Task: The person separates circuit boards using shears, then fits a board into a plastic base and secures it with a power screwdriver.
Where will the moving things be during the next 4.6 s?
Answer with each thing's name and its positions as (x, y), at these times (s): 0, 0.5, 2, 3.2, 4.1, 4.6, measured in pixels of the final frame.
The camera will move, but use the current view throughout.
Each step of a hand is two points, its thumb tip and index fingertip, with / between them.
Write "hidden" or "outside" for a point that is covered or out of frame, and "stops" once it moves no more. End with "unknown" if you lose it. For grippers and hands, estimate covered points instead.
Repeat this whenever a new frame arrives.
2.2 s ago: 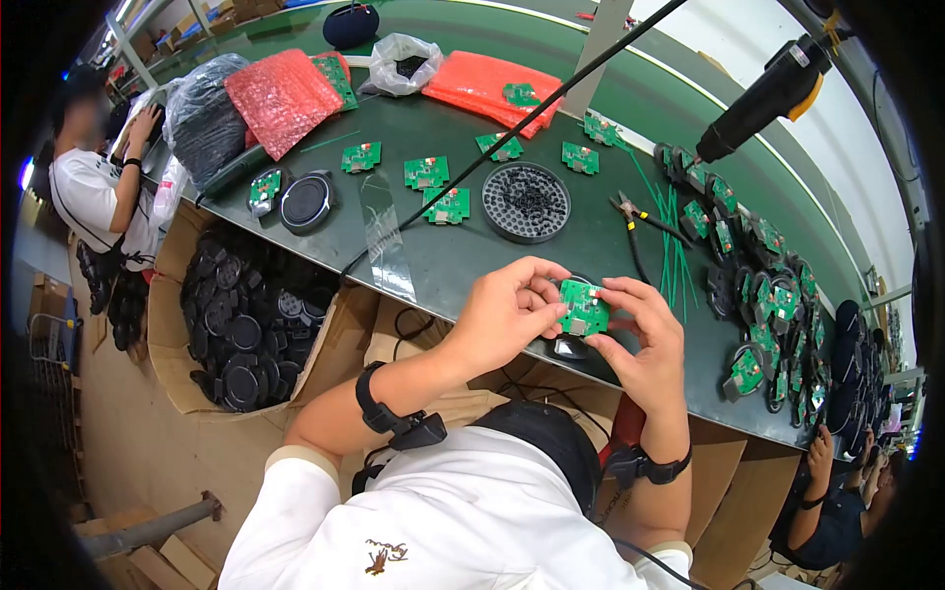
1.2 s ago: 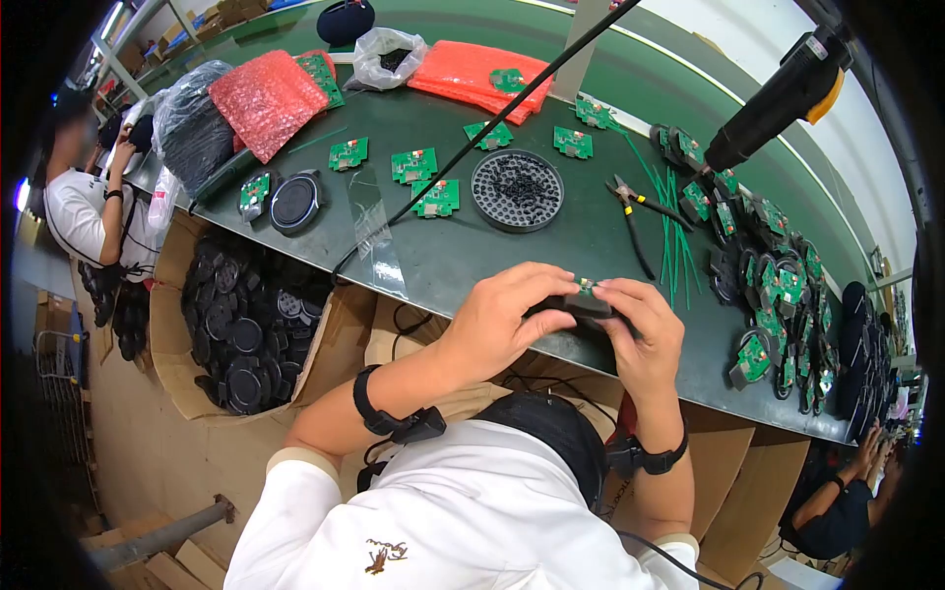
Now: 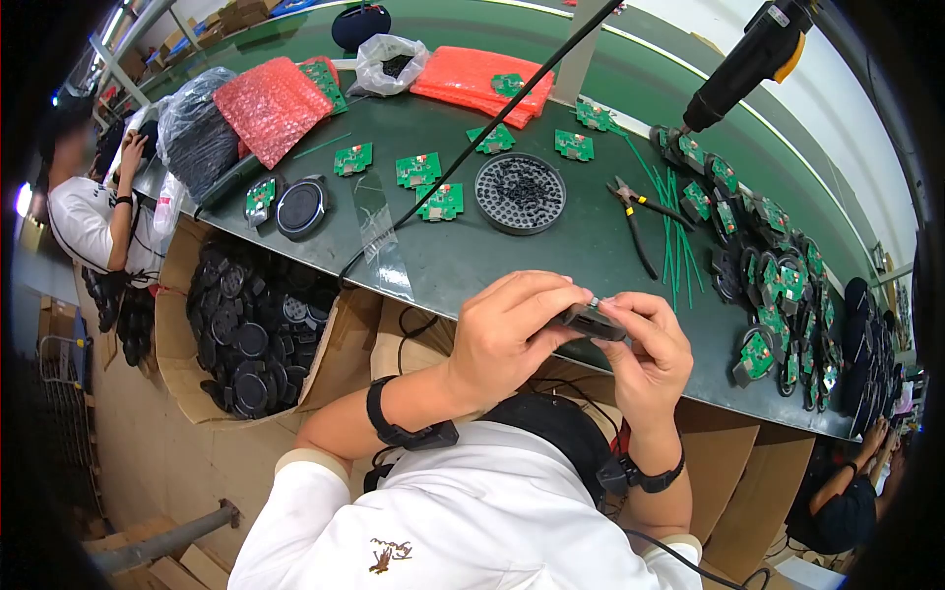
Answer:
left hand: (572, 327)/(583, 293) (563, 317)/(581, 291) (552, 318)/(591, 289) (540, 311)/(593, 293) (555, 320)/(594, 294) (549, 323)/(587, 302)
right hand: (591, 336)/(601, 304) (590, 338)/(601, 306) (605, 344)/(603, 320) (608, 333)/(604, 322) (607, 343)/(605, 330) (586, 355)/(607, 336)

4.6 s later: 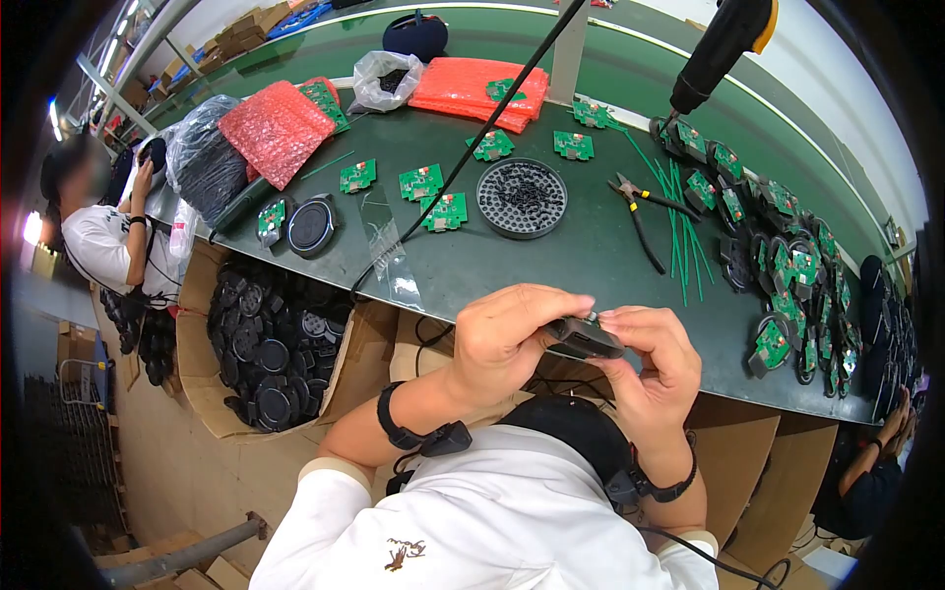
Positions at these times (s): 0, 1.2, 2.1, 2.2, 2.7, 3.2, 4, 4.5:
green circuit board: (591, 317) (573, 304) (574, 308) (574, 308) (575, 308) (595, 291) stops
round black plastic base: (585, 338) (573, 308) (574, 305) (574, 306) (575, 307) (591, 293) (581, 281) (581, 281)
green circuit board: (444, 211) (444, 211) (444, 211) (444, 211) (444, 211) (444, 211) (454, 228) (448, 302)
left hand: (552, 324)/(586, 301) (551, 337)/(566, 300) (557, 364)/(564, 314) (557, 364)/(564, 312) (562, 360)/(555, 297) (589, 338)/(577, 277) (434, 257)/(436, 245) (337, 243)/(321, 221)
right hand: (591, 354)/(609, 334) (591, 335)/(593, 316) (593, 340)/(593, 319) (594, 338)/(594, 319) (599, 334)/(599, 319) (624, 304)/(622, 292) (523, 316)/(518, 301) (463, 332)/(450, 308)

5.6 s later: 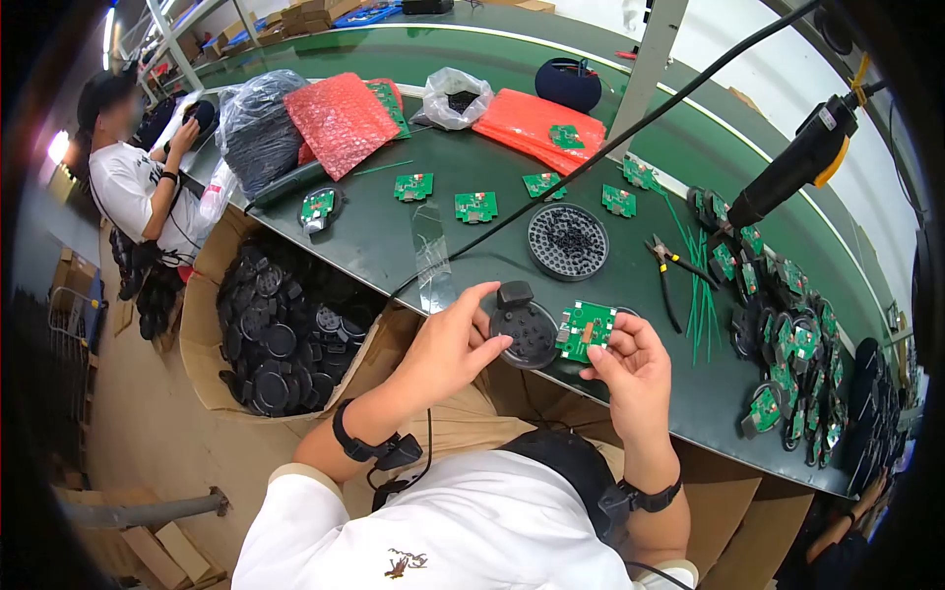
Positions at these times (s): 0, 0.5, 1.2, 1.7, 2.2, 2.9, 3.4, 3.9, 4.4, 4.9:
green circuit board: (586, 332) (575, 345) (535, 337) (537, 336) (556, 353) (561, 349) (555, 348) (560, 359) stops
round black plastic base: (523, 330) (532, 336) (530, 338) (534, 348) (546, 367) (555, 369) (553, 366) (553, 372) (550, 375) (545, 374)
left hand: (500, 345)/(498, 287) (509, 346)/(531, 302) (502, 370)/(513, 328) (521, 357)/(524, 318) (520, 364)/(534, 340) (526, 369)/(551, 334) (534, 368)/(546, 333) (529, 369)/(549, 342) (511, 362)/(550, 342) (509, 358)/(537, 349)
right hand: (592, 348)/(602, 315) (591, 346)/(589, 330) (551, 370)/(542, 345) (555, 359)/(551, 349) (571, 375)/(569, 364) (578, 363)/(586, 359) (562, 394)/(571, 362) (562, 387)/(572, 362) stops

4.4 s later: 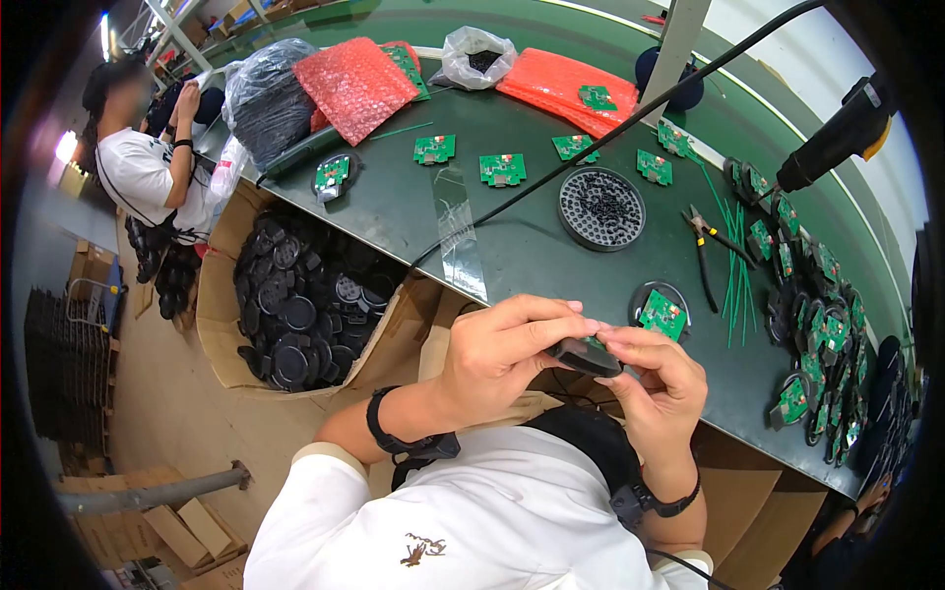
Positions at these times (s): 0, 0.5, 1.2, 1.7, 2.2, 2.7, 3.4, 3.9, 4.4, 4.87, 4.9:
green circuit board: (594, 342) (590, 338) (585, 330) (588, 330) (575, 328) (592, 347) (534, 247) (542, 246) stops
round black plastic base: (585, 357) (579, 356) (577, 348) (580, 349) (577, 328) (588, 338) (536, 247) (542, 249) stops
left hand: (542, 341)/(587, 322) (540, 337)/(572, 329) (564, 354)/(574, 324) (567, 354)/(575, 327) (562, 340)/(566, 279) (574, 357)/(574, 301) (521, 245)/(516, 216) (535, 295)/(555, 254) (603, 362)/(625, 316) (639, 361)/(652, 325) (639, 361)/(652, 325)
right hand: (600, 372)/(609, 349) (601, 367)/(608, 348) (594, 365)/(603, 344) (592, 368)/(607, 342) (598, 368)/(597, 358) (633, 336)/(639, 320) (705, 321)/(707, 311) (651, 372)/(687, 310) (656, 364)/(688, 311) (682, 344)/(684, 329) (682, 344)/(684, 330)

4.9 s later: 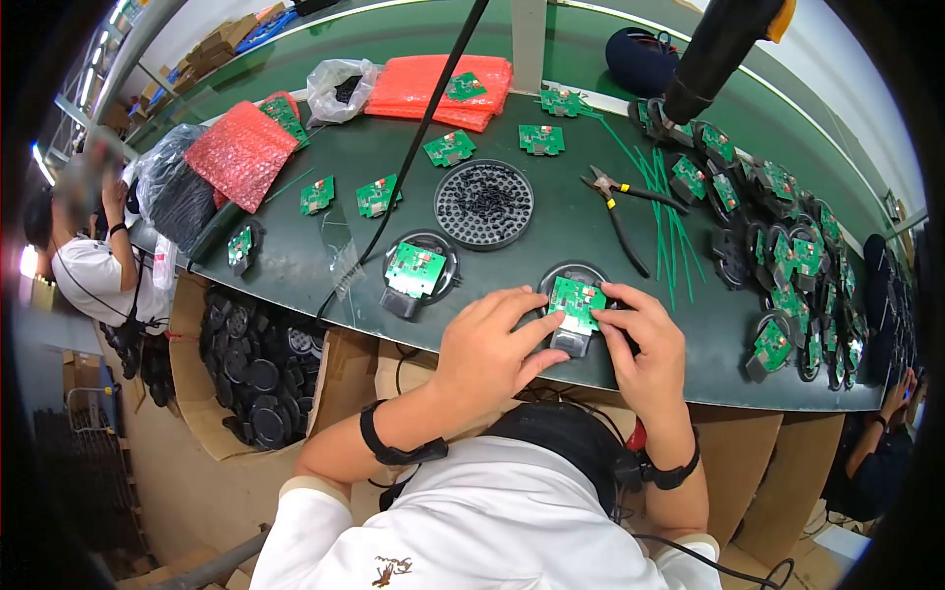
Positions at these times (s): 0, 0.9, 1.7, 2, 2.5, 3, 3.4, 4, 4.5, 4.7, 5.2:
black and orange power screwdriver: (723, 41) (723, 41) (754, 50) (776, 67) (733, 92) (713, 166) (699, 168) (706, 188) (675, 183) (670, 183) (660, 180)
left hand: (557, 358)/(559, 317) (483, 201)/(478, 195) (475, 174)/(466, 171) (474, 175)/(475, 168) (539, 260)/(544, 246) (556, 290)/(562, 270) (555, 289)/(560, 269) (552, 317)/(554, 280) (569, 360)/(564, 303) stops
right hand: (606, 327)/(602, 311) (696, 149)/(717, 93) (781, 65)/outside (780, 75)/(702, 2) (718, 59)/(660, 25) (649, 138)/(638, 125) (634, 141)/(625, 121) (625, 164)/(631, 145) (595, 167)/(601, 149) (585, 169)/(594, 152) (578, 167)/(587, 150)

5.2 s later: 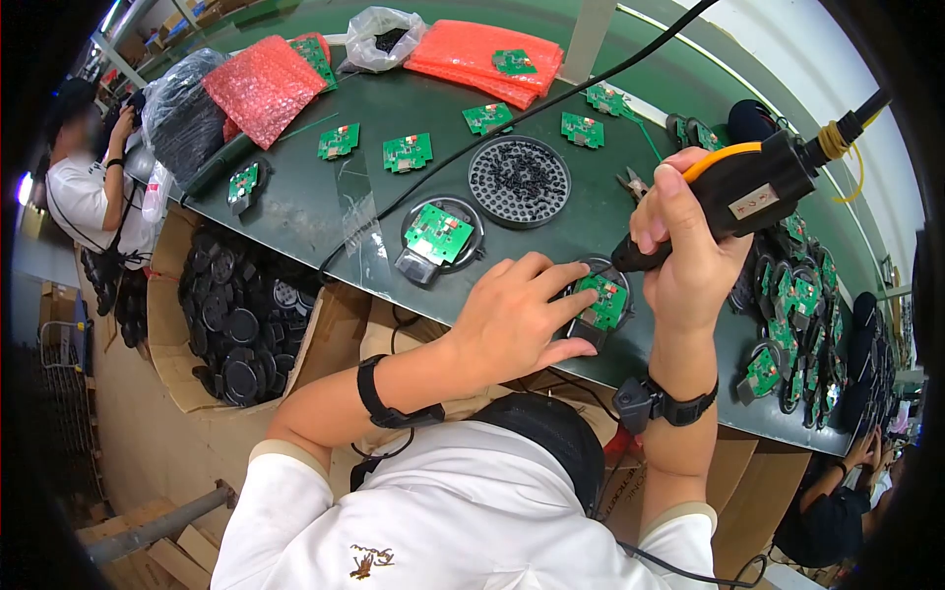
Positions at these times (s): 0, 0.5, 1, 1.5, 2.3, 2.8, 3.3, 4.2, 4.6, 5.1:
round black plastic base: (598, 304) (597, 303) (597, 304) (599, 302) (596, 303) (596, 303) (597, 305) (618, 302) (603, 312) (596, 328)
black and orange power screwdriver: (723, 198) (718, 202) (711, 202) (711, 209) (695, 204) (683, 203) (790, 149) (809, 62) stops
left hand: (585, 351)/(591, 296) (583, 354)/(590, 295) (581, 353)/(595, 289) (583, 354)/(597, 288) (581, 353)/(594, 288) (581, 353)/(593, 289) (581, 354)/(595, 293) (596, 350)/(596, 281) (577, 318)/(581, 291) (564, 342)/(584, 305)
right hand: (658, 166)/(664, 152) (655, 172)/(667, 164) (653, 177)/(666, 164) (642, 186)/(662, 171) (630, 184)/(650, 174) (617, 186)/(640, 187) (746, 114)/(744, 88) (624, 320)/(636, 286) (624, 324)/(620, 298) (612, 334)/(623, 302)

